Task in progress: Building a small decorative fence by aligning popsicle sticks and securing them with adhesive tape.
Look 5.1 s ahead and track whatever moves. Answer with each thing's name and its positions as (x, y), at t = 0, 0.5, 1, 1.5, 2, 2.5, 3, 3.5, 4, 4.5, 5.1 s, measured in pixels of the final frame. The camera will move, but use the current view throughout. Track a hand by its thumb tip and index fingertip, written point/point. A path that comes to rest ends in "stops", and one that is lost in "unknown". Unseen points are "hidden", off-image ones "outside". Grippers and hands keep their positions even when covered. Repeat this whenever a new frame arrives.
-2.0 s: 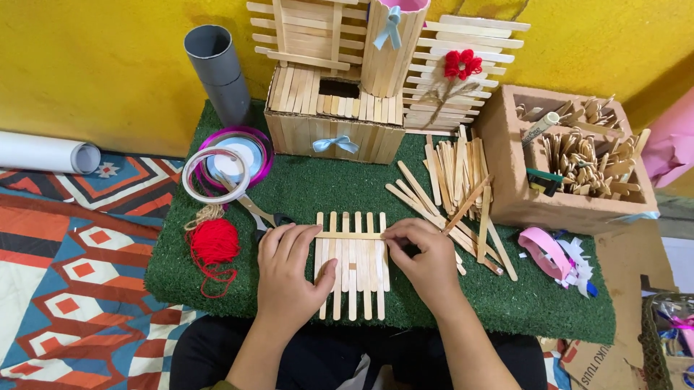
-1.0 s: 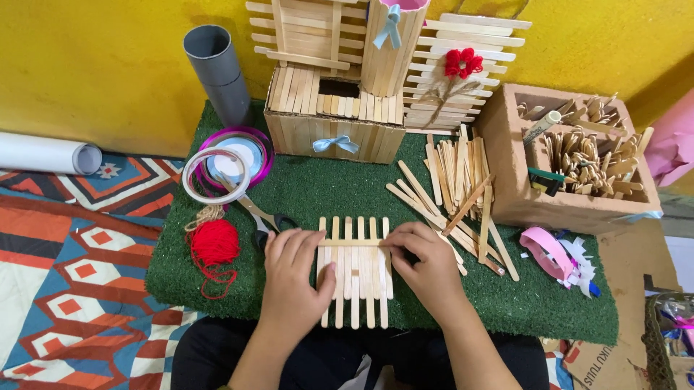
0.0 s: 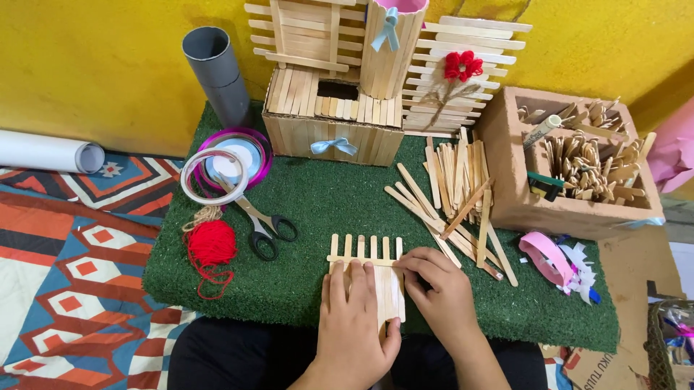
popsicle stick fence panel: (377, 287) (383, 283) (389, 290) (371, 304) (385, 309) (405, 298) (408, 300) (398, 303) (390, 297) stops
crossbar popsicle stick: (365, 261) (371, 255) (374, 261) (373, 273) (391, 285) (416, 277) (424, 275) (412, 280) (413, 287) (414, 298) (408, 300)
left hand: (396, 323)/(370, 269) (402, 318)/(367, 266) (405, 316)/(374, 263) (354, 291)/(321, 255) (358, 271)/(354, 254) (377, 249)/(369, 238) (371, 255)/(372, 243) (358, 256)/(362, 248) (359, 271)/(357, 238) (366, 268)/(352, 239) (365, 269)/(350, 238)
right hand: (407, 277)/(400, 267) (414, 277)/(401, 261) (404, 274)/(396, 266) (391, 276)/(401, 264) (414, 270)/(422, 246) (413, 252)/(417, 249) (413, 258)/(430, 235) (426, 276)/(435, 248) (428, 268)/(426, 258) (428, 260)/(421, 253) (427, 259)/(420, 257)

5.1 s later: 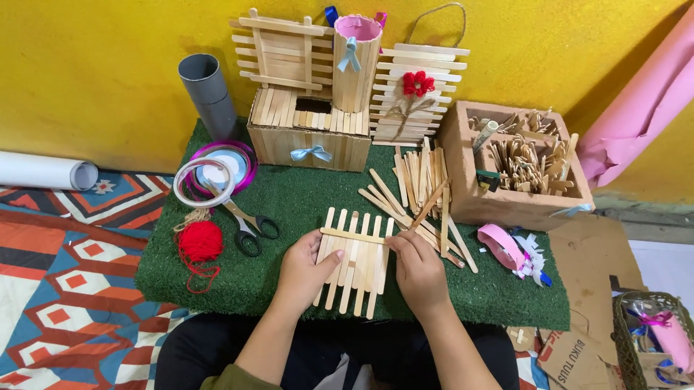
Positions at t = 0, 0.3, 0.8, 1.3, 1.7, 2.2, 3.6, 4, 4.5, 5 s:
popsicle stick fence panel: (352, 263) (356, 264) (358, 260) (332, 248) stops
white tape roll: (204, 182) (204, 182) (204, 182) (205, 182) (211, 180) (204, 243) (270, 269) (267, 268) (237, 268) (256, 273)
black-handled scissors: (241, 218) (241, 218) (241, 218) (241, 218) (241, 218) (241, 218) (300, 250) (310, 248) (268, 210) (259, 216)
left hand: (343, 256)/(330, 231) (345, 256)/(330, 232) (339, 257)/(316, 221) (233, 216)/(218, 191) (223, 200)/(223, 174) (190, 260)/(176, 238) (270, 266)/(272, 239) (267, 275)/(271, 248) (227, 274)/(222, 237) (253, 283)/(250, 249)
right hand: (393, 240)/(387, 238) (395, 240)/(388, 239) (402, 244)/(398, 231) (392, 245)/(389, 237) (397, 244)/(394, 240) (314, 244)/(305, 229) (314, 295)/(330, 254) (313, 267)/(316, 254) (276, 234)/(292, 219) (250, 257)/(254, 253)

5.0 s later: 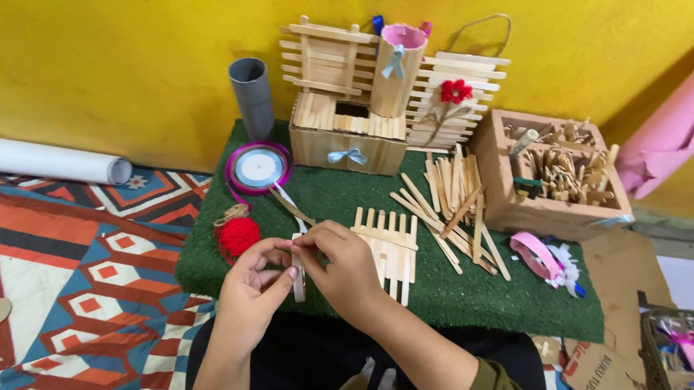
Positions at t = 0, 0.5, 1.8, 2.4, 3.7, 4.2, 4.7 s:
crossbar popsicle stick: (384, 237) (376, 231) (379, 287) (380, 272) stops
white tape roll: (298, 268) (300, 248) (306, 255) stops
left hand: (293, 277)/(291, 245) (318, 269)/(317, 232) (377, 274)/(380, 264) (375, 272)/(379, 262) stops
right hand: (297, 251)/(301, 248) (390, 244)/(385, 225) (382, 257)/(386, 256) stops

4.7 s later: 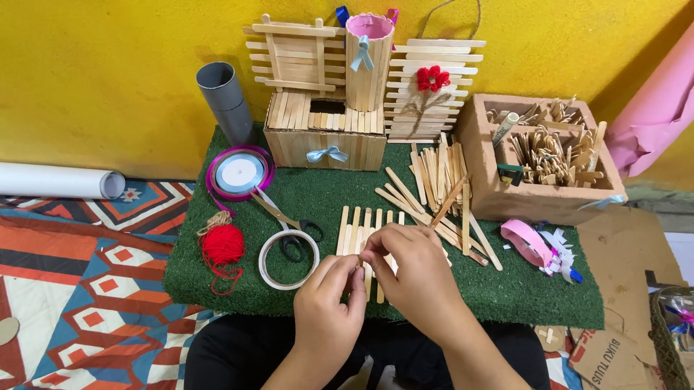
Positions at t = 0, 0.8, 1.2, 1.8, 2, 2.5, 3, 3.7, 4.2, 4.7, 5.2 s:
crossbar popsicle stick: (361, 274) (366, 304) (367, 316) (373, 289) (371, 286) (370, 283) (369, 271) (391, 276) (383, 268) (375, 259) (370, 226)
left hand: (359, 275)/(361, 260) (368, 290)/(377, 287) (370, 295)/(376, 302) (375, 284)/(374, 287) (372, 287)/(378, 278) (367, 288)/(376, 275) (370, 285)/(370, 278) (387, 281)/(387, 278) (368, 262)/(376, 258) (361, 261)/(363, 245) (356, 257)/(333, 220)
right hand: (366, 259)/(371, 255) (374, 278)/(376, 270) (375, 282)/(373, 280) (381, 276)/(377, 272) (379, 286)/(380, 282) (376, 282)/(386, 280) (383, 285)/(388, 281) (403, 293)/(405, 288) (565, 262)/(572, 258) (413, 276)/(411, 271) (407, 234)/(404, 230)

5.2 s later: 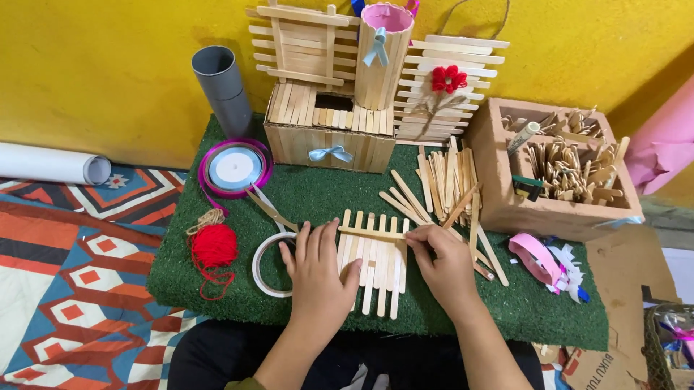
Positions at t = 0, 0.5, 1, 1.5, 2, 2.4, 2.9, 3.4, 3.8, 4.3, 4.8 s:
popsicle stick fence panel: (372, 263) (372, 263) (372, 263) (372, 263) (372, 263) (372, 263) (372, 263) (372, 263) (383, 254) (389, 268) (391, 280)
crossbar popsicle stick: (374, 233) (373, 233) (372, 232) (371, 232) (373, 231) (371, 230) (369, 232) (371, 231) (383, 233) (388, 247) (388, 258)
left hand: (358, 265)/(335, 225) (359, 265)/(341, 225) (358, 264)/(356, 235) (358, 265)/(356, 236) (365, 271)/(356, 234) (382, 273)/(364, 232) (385, 283)/(363, 243) (395, 284)/(367, 240) (375, 265)/(320, 222) (365, 252)/(365, 240) (369, 265)/(361, 241)
right hand: (413, 244)/(410, 239) (409, 245)/(408, 240) (409, 246)/(407, 237) (407, 243)/(408, 238) (408, 244)/(405, 236) (412, 247)/(403, 237) (403, 247)/(398, 239) (400, 236)/(410, 232) (418, 241)/(421, 232) (420, 251)/(415, 243) (421, 259)/(416, 252)

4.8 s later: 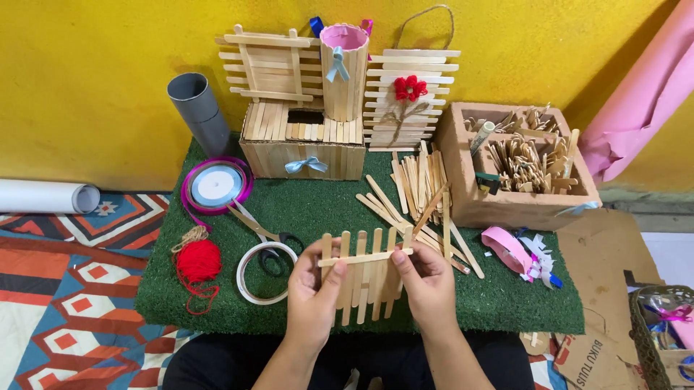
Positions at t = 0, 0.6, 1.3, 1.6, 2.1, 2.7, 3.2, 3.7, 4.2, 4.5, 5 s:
popsicle stick fence panel: (364, 277) (361, 282) (363, 281) (361, 282) (373, 290) (354, 269) (382, 278) (370, 269) (347, 261) stops
crossbar popsicle stick: (364, 258) (362, 259) (363, 258) (360, 259) (370, 272) (343, 242) (367, 296) (361, 289) (340, 282) stops
left hand: (345, 265)/(338, 243) (330, 262)/(332, 261) (334, 262)/(336, 258) (319, 261)/(333, 256) (357, 281)/(355, 269) (314, 254)/(331, 247) (401, 363)/(402, 343) (380, 334)/(384, 295) (369, 320)/(361, 282) (369, 323)/(363, 283) (379, 308)/(365, 266)
right hand: (396, 256)/(391, 250) (392, 263)/(389, 249) (401, 253)/(392, 269) (404, 252)/(387, 262) (398, 271)/(389, 265) (418, 238)/(372, 241) (384, 234)/(372, 234) (420, 245)/(422, 237) (432, 265)/(432, 255) (430, 263)/(432, 261) (461, 283)/(452, 278)

